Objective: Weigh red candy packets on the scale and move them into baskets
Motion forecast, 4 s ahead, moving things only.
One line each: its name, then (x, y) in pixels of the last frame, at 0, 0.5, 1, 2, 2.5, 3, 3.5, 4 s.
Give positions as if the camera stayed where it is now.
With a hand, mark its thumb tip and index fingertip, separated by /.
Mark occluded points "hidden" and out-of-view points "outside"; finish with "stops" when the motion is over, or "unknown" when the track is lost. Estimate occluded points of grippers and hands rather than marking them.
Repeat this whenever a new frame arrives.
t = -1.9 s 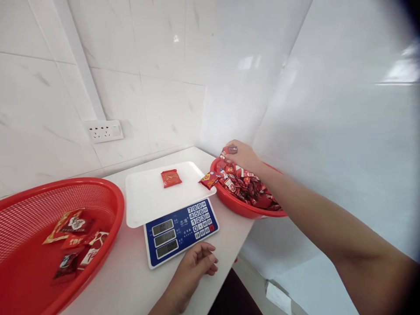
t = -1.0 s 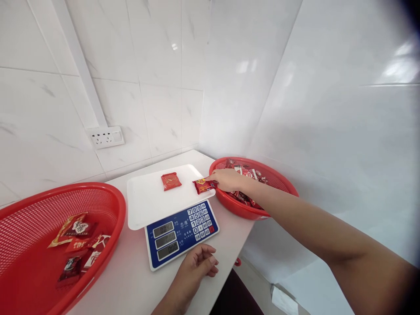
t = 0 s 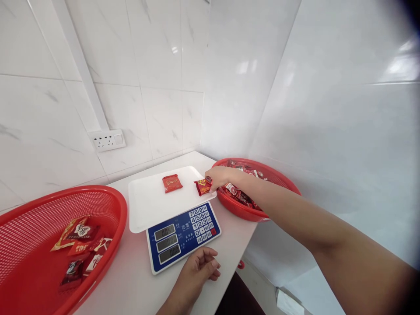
pink-red patterned candy packet: hidden hidden hidden (193, 163) (224, 240) (204, 261) hidden hidden
bunch of red candy packets: hidden hidden hidden (191, 180) (235, 252) (237, 271) (212, 276) (207, 280)
left hand: (218, 258)/(217, 256) (218, 257)/(218, 256) (218, 258)/(218, 256) (218, 261)/(216, 257) (223, 272)/(211, 237) (204, 246)/(209, 246) (199, 244)/(222, 245) (206, 247)/(213, 248)
right hand: (211, 195)/(208, 183) (244, 186)/(248, 184) (252, 176)/(245, 171) (184, 171)/(186, 169) (227, 260)/(232, 258) (221, 271)/(212, 258) (204, 247)/(197, 237) (207, 261)/(198, 243)

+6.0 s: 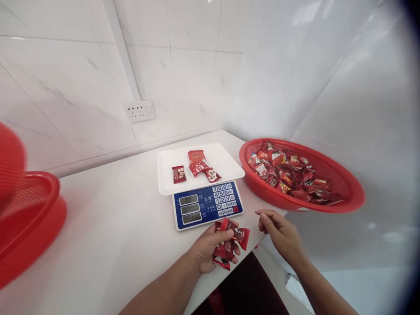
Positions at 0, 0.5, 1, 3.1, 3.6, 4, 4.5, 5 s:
bunch of red candy packets: (228, 242) (229, 243) (230, 244) hidden (325, 180) (307, 195) (286, 213) (265, 230)
small orange candy packet: hidden hidden hidden hidden hidden hidden (240, 150) (218, 165)
right hand: (259, 214)/(253, 214) (246, 224)/(243, 224) (246, 225)/(243, 225) unknown

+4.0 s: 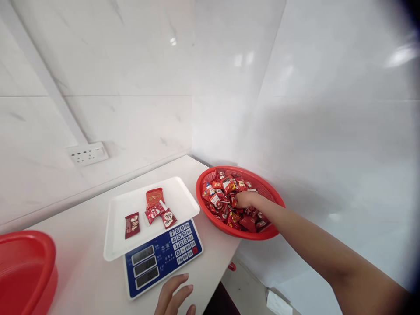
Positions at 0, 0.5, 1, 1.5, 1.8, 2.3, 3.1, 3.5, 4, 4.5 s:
red candy packet with white heart: (168, 219) (168, 219) (168, 219) (168, 219) (168, 219) (168, 219) (168, 219) (168, 219) (168, 219) (184, 208)
bunch of red candy packets: (242, 234) (229, 256) (215, 280) (214, 272) (214, 271) (215, 269) stops
small orange candy packet: hidden (194, 189) (171, 212) (171, 212) (171, 212) (176, 211) hidden hidden hidden hidden
right hand: (236, 206)/(239, 207) (198, 188)/(198, 191) (199, 260)/(196, 271) (202, 259)/(200, 270) (202, 257)/(198, 270) (203, 255)/(198, 269) (205, 254)/(197, 267) (205, 256)/(197, 263) stops

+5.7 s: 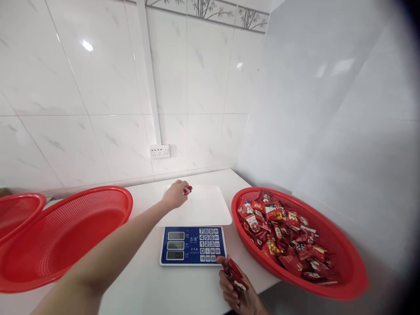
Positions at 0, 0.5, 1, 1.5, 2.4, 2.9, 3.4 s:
square orange-red candy packet: (188, 189) (140, 206) (75, 230) stops
bunch of red candy packets: (235, 275) (234, 276) (202, 268) (196, 260) (213, 251) hidden hidden
bright red candy packet: hidden hidden hidden hidden hidden (206, 203) (190, 207)
left hand: (186, 193)/(188, 188) (125, 212)/(123, 202) (209, 276)/(211, 262) (192, 260)/(194, 249) (181, 233)/(175, 211) (186, 303)/(190, 275) (184, 303)/(190, 286)
right hand: (228, 263)/(218, 262) (227, 260)/(216, 261) (207, 255)/(202, 249) (194, 266)/(196, 245) (210, 246)/(212, 234) (203, 205)/(204, 192) (195, 197)/(192, 187)

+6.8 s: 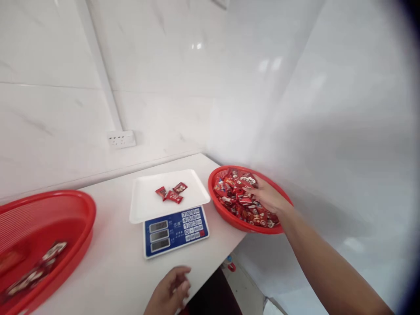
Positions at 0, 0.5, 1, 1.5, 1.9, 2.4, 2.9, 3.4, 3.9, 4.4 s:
handful of red candy packets: (248, 182) (177, 303) (172, 285) (168, 284) (171, 281) (177, 279) (175, 284) (173, 283) (177, 281) (180, 278)
red candy packet with gold print: hidden hidden hidden hidden hidden (176, 273) (176, 267) (169, 201) stops
left hand: (185, 278)/(192, 267) (181, 283)/(180, 273) (174, 267)/(175, 259) (169, 268)/(172, 263) (172, 267)/(169, 251) (174, 278)/(171, 247) (177, 275)/(177, 252) (174, 270)/(177, 257) (181, 277)/(182, 261) (182, 274)/(182, 258)
right hand: (238, 190)/(237, 176) (183, 286)/(164, 280) (180, 266)/(170, 259) (187, 206)/(187, 192) (179, 278)/(174, 257) (182, 281)/(176, 262) (183, 264)/(182, 268) (178, 215)/(175, 215) (186, 264)/(184, 266) (180, 295)/(173, 261)

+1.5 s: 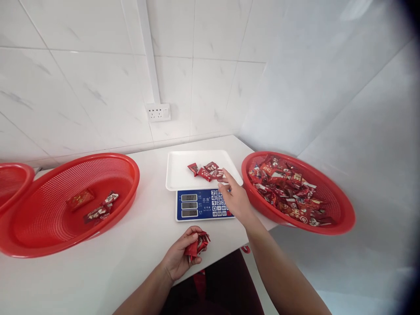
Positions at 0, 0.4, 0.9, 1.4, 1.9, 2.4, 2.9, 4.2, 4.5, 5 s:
handful of red candy packets: (196, 246) (199, 244) (205, 245) (204, 248) (202, 247) (205, 246) (208, 245) (220, 235) (217, 240) (215, 240)
red candy packet with gold print: hidden hidden (203, 239) (203, 235) (200, 178) stops
red plastic basket: (10, 186) (10, 186) (10, 186) (10, 186) (10, 186) (10, 186) (10, 186) (10, 186) (10, 186) (48, 195)
left hand: (198, 234)/(200, 231) (201, 234)/(198, 221) (203, 243)/(200, 218) (207, 242)/(206, 224) (203, 237)/(205, 228) (210, 244)/(209, 231) (210, 242)/(209, 229) (223, 235)/(216, 214) (170, 209)/(161, 194) (88, 199)/(73, 196)
right hand: (220, 184)/(220, 172) (207, 245)/(203, 226) (209, 248)/(204, 231) (212, 234)/(210, 237) (212, 192)/(208, 191) (214, 235)/(210, 237) (207, 257)/(201, 230) (221, 236)/(212, 233) (220, 236)/(212, 232) (217, 234)/(210, 229)

